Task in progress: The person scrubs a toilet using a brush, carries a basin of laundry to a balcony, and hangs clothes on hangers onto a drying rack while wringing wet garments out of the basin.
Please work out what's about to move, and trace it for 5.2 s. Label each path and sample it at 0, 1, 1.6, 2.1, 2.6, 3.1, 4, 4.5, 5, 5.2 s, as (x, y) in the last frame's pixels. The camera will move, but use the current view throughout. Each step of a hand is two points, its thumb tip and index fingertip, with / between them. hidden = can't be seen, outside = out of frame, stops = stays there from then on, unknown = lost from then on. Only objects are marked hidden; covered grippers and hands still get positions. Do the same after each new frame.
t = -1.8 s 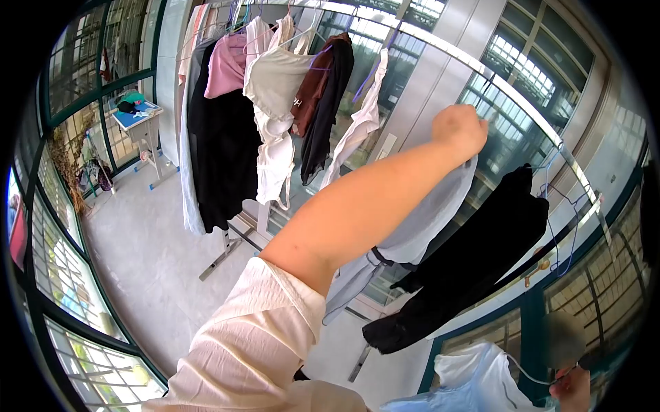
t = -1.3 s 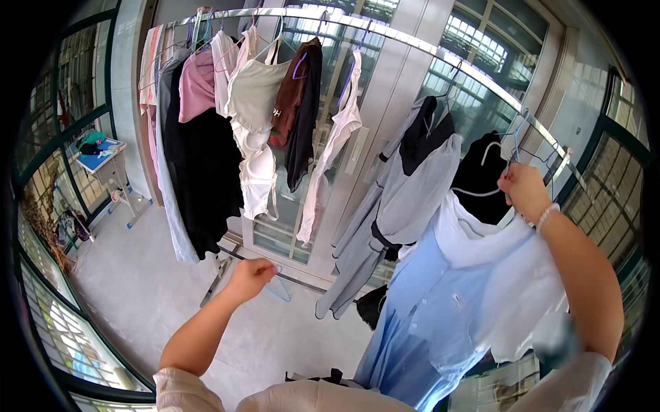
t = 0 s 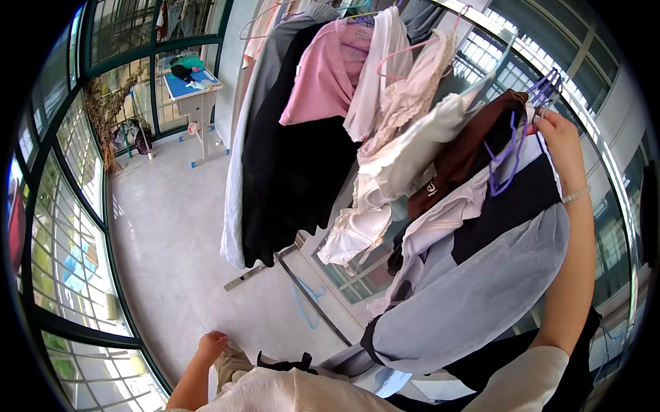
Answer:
light blue dress with white sleeves on hanger: (394, 381) hidden hidden hidden hidden hidden (331, 195) stops
gray dress with black trim on hanger: (464, 288) hidden hidden hidden hidden hidden (265, 178) stops
pale yellow floral dress: hidden hidden hidden hidden hidden hidden (138, 306) (209, 353) (274, 382) (279, 346)
left hand: (225, 338)/(226, 340) (99, 280)/(99, 282) unknown
right hand: (537, 120)/(529, 118) (154, 124)/(156, 113) unknown

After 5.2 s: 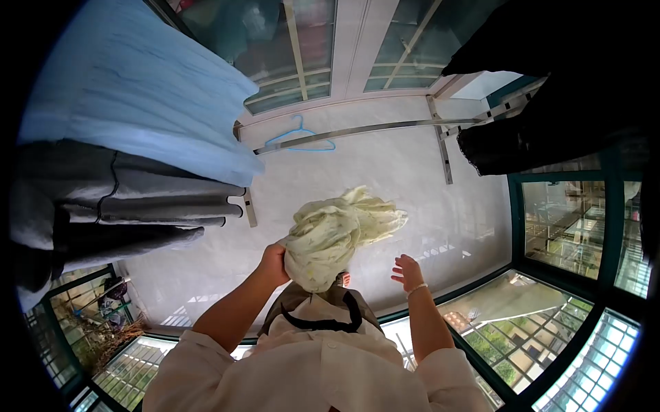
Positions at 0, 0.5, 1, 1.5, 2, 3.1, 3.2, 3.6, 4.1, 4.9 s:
pale yellow floral dress: (335, 235) (295, 149) (297, 128) (297, 141) (340, 175) (444, 286) (444, 326) (488, 332) (519, 306) outside
blue hanger: (300, 138) (300, 138) (310, 136) (346, 172) (393, 170) (555, 243) (501, 265) (590, 315) (639, 273) hidden
left hand: (292, 239)/(308, 233) (264, 166)/(269, 156) (288, 134)/(274, 129) (287, 143)/(278, 137) (314, 158)/(321, 157) (537, 337)/(542, 327) (520, 348)/(525, 338) (331, 313)/(336, 309) (481, 327)/(485, 282) unknown
right hand: (397, 257)/(398, 255) (336, 170)/(338, 165) (330, 157)/(331, 156) (365, 203)/(366, 202) (423, 258)/(419, 248) (524, 217)/(483, 216) (521, 233)/(474, 232) (536, 299)/(541, 261) (597, 244)/(600, 237) unknown

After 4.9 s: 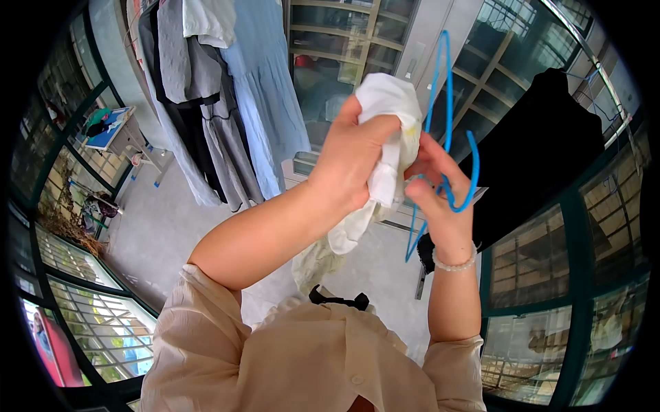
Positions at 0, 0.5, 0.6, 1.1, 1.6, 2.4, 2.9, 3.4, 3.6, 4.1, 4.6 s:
pale yellow floral dress: (371, 180) (378, 204) (377, 209) (403, 225) (414, 236) (341, 196) (300, 180) (314, 212) (332, 221) (366, 243) (382, 272)
blue hanger: (441, 160) (433, 126) (424, 127) (412, 150) (439, 173) (490, 193) (374, 170) (363, 215) (396, 189) (415, 206) (429, 261)
left hand: (392, 115)/(384, 93) (316, 189)/(313, 178) (306, 189)/(304, 184) (398, 200)/(401, 188) (413, 232)/(417, 216) (358, 149)/(376, 155) (210, 83)/(268, 71) (247, 160)/(285, 144) (300, 159)/(288, 140) (309, 183)/(304, 175) (327, 209)/(317, 203)
right hand: (417, 171)/(426, 142) (454, 168)/(444, 157) (450, 167)/(440, 156) (434, 175)/(420, 176) (455, 190)/(441, 198) (523, 214)/(518, 206) (402, 196)/(396, 216) (379, 220)/(388, 222) (402, 191)/(409, 200) (464, 248)/(460, 229) (466, 232)/(454, 213)

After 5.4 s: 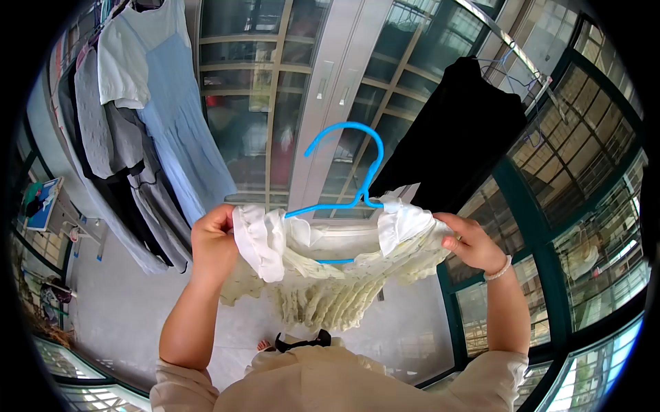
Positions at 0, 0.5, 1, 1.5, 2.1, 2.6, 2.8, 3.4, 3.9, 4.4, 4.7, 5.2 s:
pale yellow floral dress: (335, 263) (402, 143) (415, 152) stops
blue hanger: (345, 206) (492, 25) hidden hidden hidden hidden hidden hidden hidden hidden hidden hidden
left hand: (257, 222)/(251, 222) (291, 155)/(286, 134) (186, 376)/(187, 373) outside unknown
right hand: (446, 234)/(432, 224) (524, 78)/(524, 82) (462, 70)/(469, 54) (117, 337)/(106, 333) unknown

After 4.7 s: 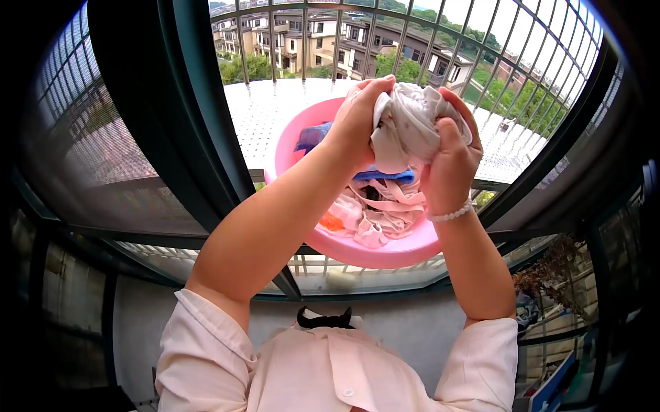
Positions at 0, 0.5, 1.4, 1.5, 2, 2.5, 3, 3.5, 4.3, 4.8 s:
white star-print shirt: (415, 124) (394, 150) (423, 113) (411, 126) (374, 156) (199, 244) (96, 330) (82, 366) hidden (94, 395)
left hand: (390, 76)/(396, 88) (415, 140)/(409, 146) (417, 57)/(441, 81) (400, 68)/(432, 94) (399, 152)/(391, 148) (172, 150)/(218, 150) (89, 357)/(79, 342) (72, 369)/(69, 370) unknown
right hand: (438, 122)/(433, 98) (365, 199)/(358, 194) (439, 129)/(449, 93) (415, 145)/(414, 124) (357, 195)/(351, 186) (256, 274)/(222, 246) (72, 300)/(73, 301) (81, 368)/(71, 363) unknown

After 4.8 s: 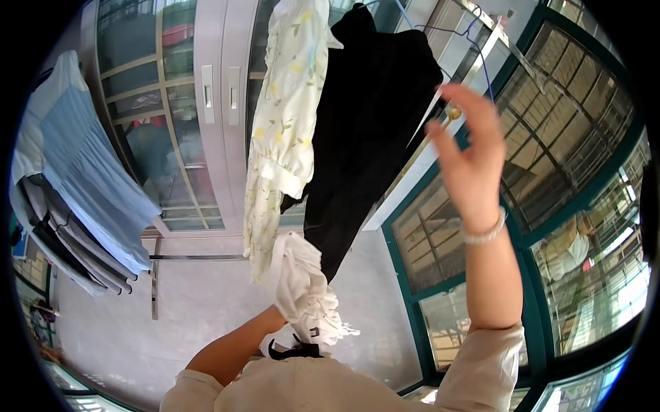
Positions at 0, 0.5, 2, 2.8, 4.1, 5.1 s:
white star-print shirt: (307, 288) (261, 314) (219, 362) (264, 342) (198, 406) (206, 372)
purple hanger: (464, 46) (468, 68) (178, 349) (267, 317) (258, 300) (192, 337)
left hand: (308, 307)/(314, 301) (239, 301)/(248, 289) (229, 356)/(214, 352) (239, 343)/(228, 336) (170, 379)/(171, 366) (164, 364)/(140, 331)
right hand: (437, 128)/(445, 98) (477, 75)/(471, 71) (188, 355)/(190, 352) (277, 322)/(275, 317) (285, 306)/(281, 326) (206, 336)/(226, 330)

